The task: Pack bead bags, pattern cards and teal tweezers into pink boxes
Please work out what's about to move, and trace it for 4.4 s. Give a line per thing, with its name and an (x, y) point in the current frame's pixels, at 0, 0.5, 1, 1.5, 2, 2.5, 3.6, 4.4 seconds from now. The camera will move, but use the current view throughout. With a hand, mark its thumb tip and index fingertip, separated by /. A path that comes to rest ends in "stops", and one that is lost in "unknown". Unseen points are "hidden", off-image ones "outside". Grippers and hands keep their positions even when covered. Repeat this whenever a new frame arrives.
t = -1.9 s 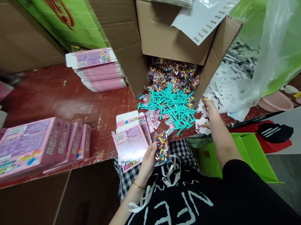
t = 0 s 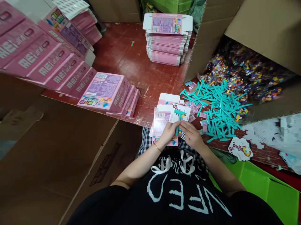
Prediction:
white pattern card: (180, 114) (176, 114) (174, 93) (157, 126) (163, 128) hidden hidden hidden
teal tweezers: (179, 119) (175, 114) (171, 95) (157, 130) hidden hidden hidden hidden
pink bead kit box: (166, 127) (166, 127) (167, 130) (167, 139) (170, 145) (175, 148) stops
left hand: (182, 120)/(183, 122) (177, 123)/(176, 125) (170, 131)/(153, 114) (165, 138)/(153, 120) (157, 129)/(159, 123) (172, 140)/(166, 126) (177, 145)/(167, 128) (173, 135)/(168, 125)
right hand: (182, 132)/(176, 127) (173, 118)/(173, 105) (171, 92)/(175, 88) (157, 122)/(155, 116) (178, 135)/(177, 124) (179, 137)/(182, 139) (175, 141)/(171, 133) (183, 136)/(184, 133)

